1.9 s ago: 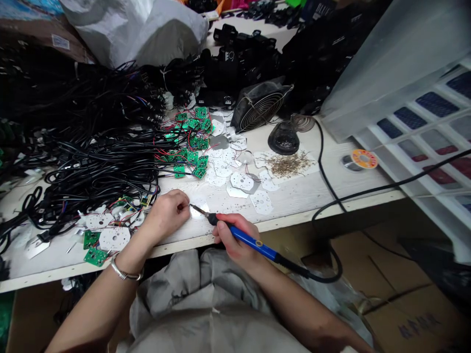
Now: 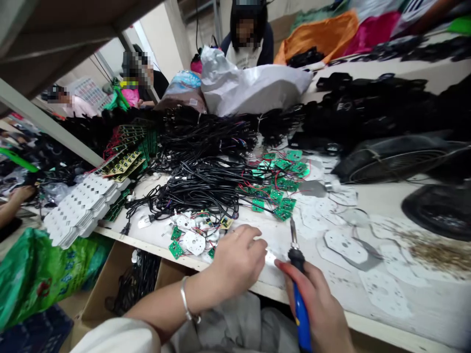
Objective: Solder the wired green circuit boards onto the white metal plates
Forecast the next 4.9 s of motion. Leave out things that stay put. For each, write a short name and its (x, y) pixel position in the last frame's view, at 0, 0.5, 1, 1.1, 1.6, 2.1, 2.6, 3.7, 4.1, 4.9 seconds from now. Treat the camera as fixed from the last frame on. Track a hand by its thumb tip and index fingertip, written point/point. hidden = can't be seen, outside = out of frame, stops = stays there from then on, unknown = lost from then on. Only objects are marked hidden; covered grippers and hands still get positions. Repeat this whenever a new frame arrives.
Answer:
blue soldering iron: (300, 292) (301, 297) (302, 296) (300, 297) (301, 300) (302, 303) (308, 311) (316, 304) (318, 310) (360, 346)
white metal plate: (269, 256) (273, 256) (276, 254) (274, 253) (275, 256) (276, 258) (278, 255) (279, 256) stops
left hand: (262, 246)/(263, 244) (154, 183)/(150, 183) (158, 179)/(154, 177) (157, 176)/(153, 175) (166, 169)/(165, 166) (257, 227)/(251, 219) (269, 246)/(269, 249) (284, 271)/(287, 272) (284, 274)/(289, 278) (269, 252)/(270, 256)
right hand: (290, 280)/(278, 263) (295, 282)/(278, 263) (287, 278)/(278, 264) (291, 279)/(278, 264) (290, 281)/(279, 267) (289, 278)/(279, 267) (290, 276)/(284, 267) (290, 274)/(286, 265) (290, 277)/(286, 270) (320, 301)/(328, 279)

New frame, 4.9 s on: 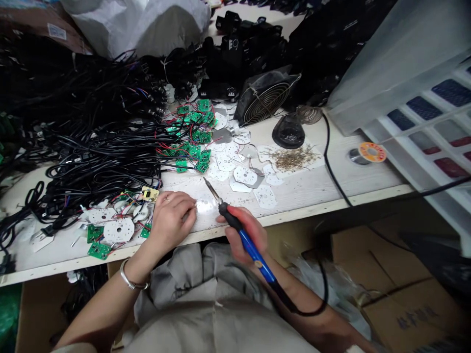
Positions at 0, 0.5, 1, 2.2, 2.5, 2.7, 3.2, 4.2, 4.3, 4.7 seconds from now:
blue soldering iron: (248, 243) (265, 233) (270, 237) (262, 234) (262, 234) (259, 235) (264, 237) (269, 233) (268, 232) (260, 236)
right hand: (227, 227)/(228, 208) (245, 211)/(234, 212) (248, 216)/(236, 219) (239, 214)/(226, 218) (239, 215)/(227, 218) (235, 217)/(224, 219) (240, 217)/(228, 219) (239, 215)/(237, 219) (237, 214)/(235, 219) (230, 220)/(228, 221)

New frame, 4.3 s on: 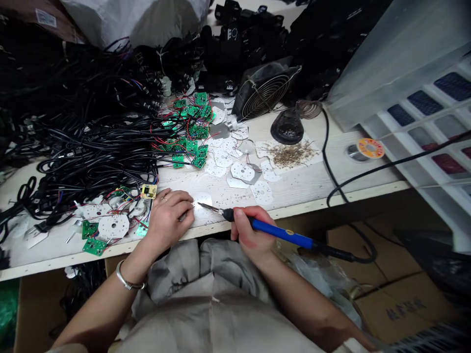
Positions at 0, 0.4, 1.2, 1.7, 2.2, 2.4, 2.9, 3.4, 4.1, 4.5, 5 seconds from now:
blue soldering iron: (263, 227) (255, 231) (255, 232) (264, 229) (275, 226) (271, 226) (267, 227) (267, 222) (251, 183) (245, 182) (258, 200)
white metal plate: (202, 204) (202, 204) (202, 204) (202, 204) (173, 216) (83, 203) (97, 213) stops
white metal plate: (242, 172) (242, 172) (242, 172) (242, 172) (242, 172) (242, 172) (242, 172) (242, 172) (240, 172) (235, 173) (238, 180)
wired green circuit board: hidden hidden hidden hidden hidden (126, 233) (139, 232) stops
small silver component with wires: hidden hidden hidden hidden hidden (130, 220) (164, 216) hidden hidden hidden hidden
left hand: (190, 208)/(193, 211) (188, 208)/(193, 212) (189, 208)/(192, 213) (189, 209)/(192, 213) (155, 215)/(155, 223) (84, 200)/(83, 205) (74, 205)/(73, 209) (193, 172)/(190, 169) (187, 202)/(190, 192) (197, 211)/(196, 184) (195, 215)/(196, 220)
right hand: (233, 210)/(232, 215) (226, 216)/(225, 217) (226, 217)/(225, 217) (237, 213)/(234, 212) (253, 207)/(250, 204) (250, 208)/(249, 203) (246, 211)/(247, 205) (247, 206)/(254, 199) (241, 179)/(239, 166) (233, 174)/(237, 162) (248, 196)/(240, 185)

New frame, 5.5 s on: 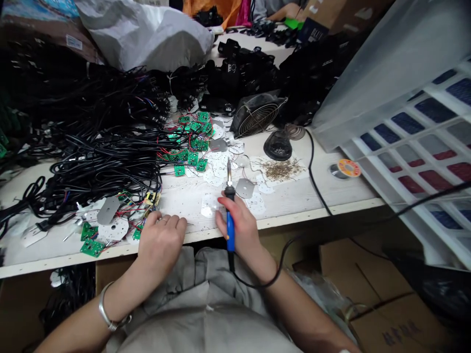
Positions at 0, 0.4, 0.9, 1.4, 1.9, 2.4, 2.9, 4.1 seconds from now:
blue soldering iron: (232, 216) (218, 221) (220, 224) (258, 239) (250, 238) (256, 230) (252, 228) (250, 230)
white metal plate: (212, 200) (197, 207) (199, 210) (204, 209) stops
left hand: (178, 223)/(180, 230) (186, 215)/(187, 217) (190, 212)/(192, 218) (190, 213)/(192, 218) (190, 214)/(192, 219) (189, 214)/(191, 219) stops

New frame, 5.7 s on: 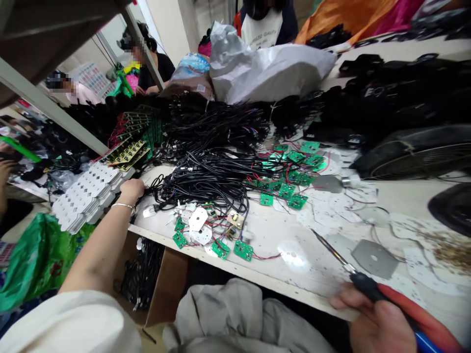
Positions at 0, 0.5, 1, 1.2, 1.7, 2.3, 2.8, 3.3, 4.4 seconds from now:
blue soldering iron: hidden hidden hidden (414, 338) outside outside outside outside outside
small silver component with wires: hidden hidden hidden hidden (292, 246) (266, 220) stops

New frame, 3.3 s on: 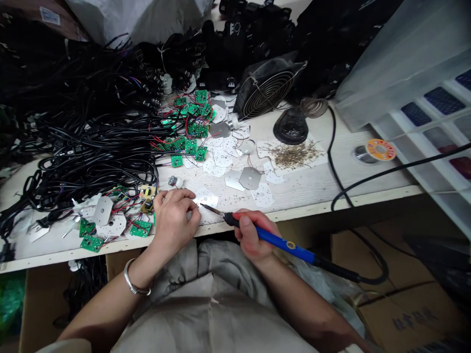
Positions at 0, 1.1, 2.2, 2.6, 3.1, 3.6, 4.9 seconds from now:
blue soldering iron: (265, 235) (261, 234) (263, 233) (263, 233) (263, 232) (262, 235) (275, 231)
white metal plate: (208, 200) (208, 200) (208, 200) (208, 200) (208, 200) (208, 200) (188, 201)
left hand: (193, 206)/(196, 213) (193, 207)/(196, 214) (194, 205)/(196, 211) (194, 204)/(196, 210) (195, 204)/(197, 208) (195, 204)/(197, 209) (165, 205)/(165, 209)
right hand: (242, 217)/(233, 218) (235, 216)/(228, 220) (240, 215)/(231, 219) (239, 214)/(232, 218) (240, 214)/(231, 217) (237, 217)/(230, 219) (261, 212)/(252, 207)

